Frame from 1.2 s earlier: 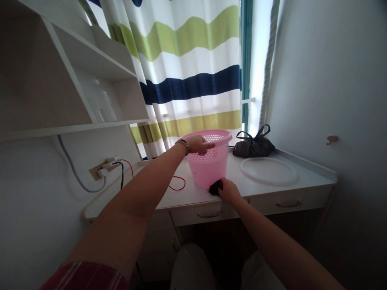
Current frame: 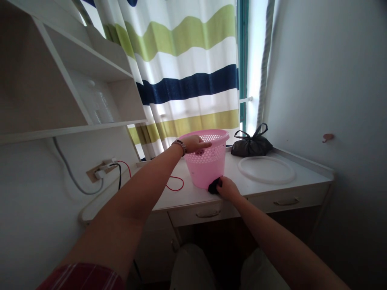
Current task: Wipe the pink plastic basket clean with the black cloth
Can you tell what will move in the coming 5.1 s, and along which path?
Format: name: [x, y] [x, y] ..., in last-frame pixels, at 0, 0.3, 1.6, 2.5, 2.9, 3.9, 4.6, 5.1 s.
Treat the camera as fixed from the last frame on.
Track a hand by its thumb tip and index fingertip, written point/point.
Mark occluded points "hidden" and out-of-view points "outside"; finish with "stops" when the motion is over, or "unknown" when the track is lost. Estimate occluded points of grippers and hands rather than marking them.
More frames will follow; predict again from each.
black cloth: [214, 186] [212, 159] [210, 174] [218, 184] [216, 165] [216, 184] [211, 158] [207, 147]
pink plastic basket: [206, 159] [205, 159] [206, 159] [205, 158] [206, 157] [206, 158] [210, 156] [210, 150]
left hand: [211, 145]/[203, 153] [212, 145]/[202, 153] [212, 145]/[203, 152] [211, 148]/[205, 152] [211, 149]/[204, 152] [210, 150]/[204, 149] [201, 149]/[200, 151] [199, 140]/[197, 144]
right hand: [220, 185]/[221, 185] [218, 160]/[220, 161] [216, 173]/[217, 173] [222, 184]/[222, 183] [221, 164]/[223, 165] [222, 185]/[223, 184] [214, 158]/[216, 158] [209, 148]/[210, 148]

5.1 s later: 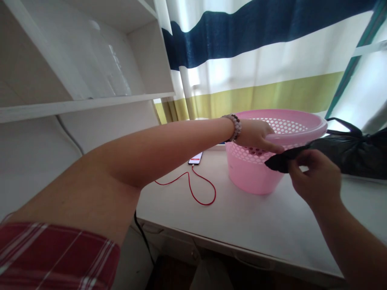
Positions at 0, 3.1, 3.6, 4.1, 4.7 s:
black cloth: [284, 160] hidden hidden [260, 180] [264, 180]
pink plastic basket: [266, 150] [262, 146] [262, 146] [262, 146] [253, 146]
left hand: [282, 152]/[268, 155] [194, 160]/[194, 152] [195, 159]/[194, 152] [194, 134]/[195, 133] [269, 144]/[259, 142]

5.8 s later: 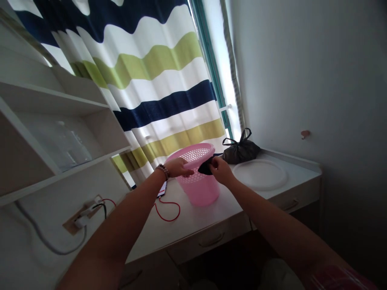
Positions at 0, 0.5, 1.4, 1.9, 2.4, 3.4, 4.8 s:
black cloth: [206, 167] [213, 197] [205, 184] [209, 194] [206, 189] [203, 180] [212, 203]
left hand: [193, 173]/[188, 174] [194, 173]/[191, 173] [208, 170]/[200, 175] [205, 170]/[198, 175] [205, 170]/[198, 175] [201, 174]/[197, 173] [201, 172]/[197, 173]
right hand: [212, 167]/[213, 167] [218, 200]/[217, 197] [212, 184]/[213, 183] [214, 190]/[215, 191] [212, 189]/[211, 187] [209, 181]/[209, 179] [217, 202]/[216, 200]

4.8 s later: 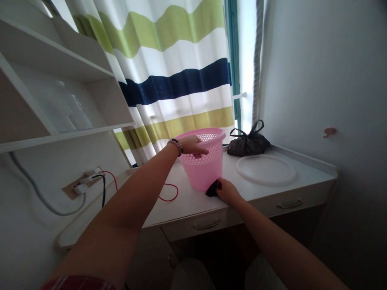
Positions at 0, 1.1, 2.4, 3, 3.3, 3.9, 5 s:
black cloth: [213, 189] [212, 189] [212, 189] [212, 175] [211, 151] [213, 185] [205, 165]
pink plastic basket: [202, 160] [199, 160] [201, 161] [201, 160] [202, 160] [203, 159] [209, 165]
right hand: [218, 190]/[217, 187] [217, 190]/[217, 188] [218, 190]/[217, 188] [219, 175]/[217, 174] [215, 154]/[215, 152] [218, 186]/[217, 183] [214, 166]/[214, 164]

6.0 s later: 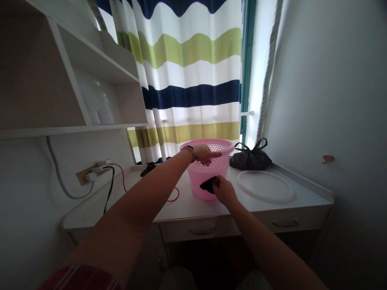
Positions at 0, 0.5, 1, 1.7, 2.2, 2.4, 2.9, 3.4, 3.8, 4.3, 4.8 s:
black cloth: [209, 185] [211, 183] [214, 194] [218, 192] [218, 194] stops
right hand: [215, 183]/[217, 183] [217, 184]/[218, 184] [219, 192]/[220, 192] [222, 190]/[223, 189] unknown

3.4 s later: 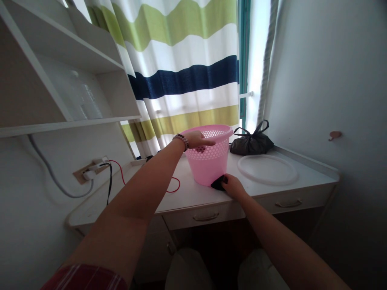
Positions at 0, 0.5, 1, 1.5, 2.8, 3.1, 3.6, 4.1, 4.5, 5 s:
black cloth: [218, 183] [218, 183] [218, 183] [218, 184] [221, 151] [223, 177] [225, 179] [225, 179] [224, 178] [214, 172]
right hand: [222, 183]/[222, 180] [222, 183]/[222, 181] [222, 183]/[223, 182] [223, 184]/[221, 181] [223, 147]/[221, 145] [224, 177]/[222, 174] [227, 181]/[223, 176] [227, 181]/[224, 176] [227, 181]/[223, 176] [218, 171]/[213, 168]

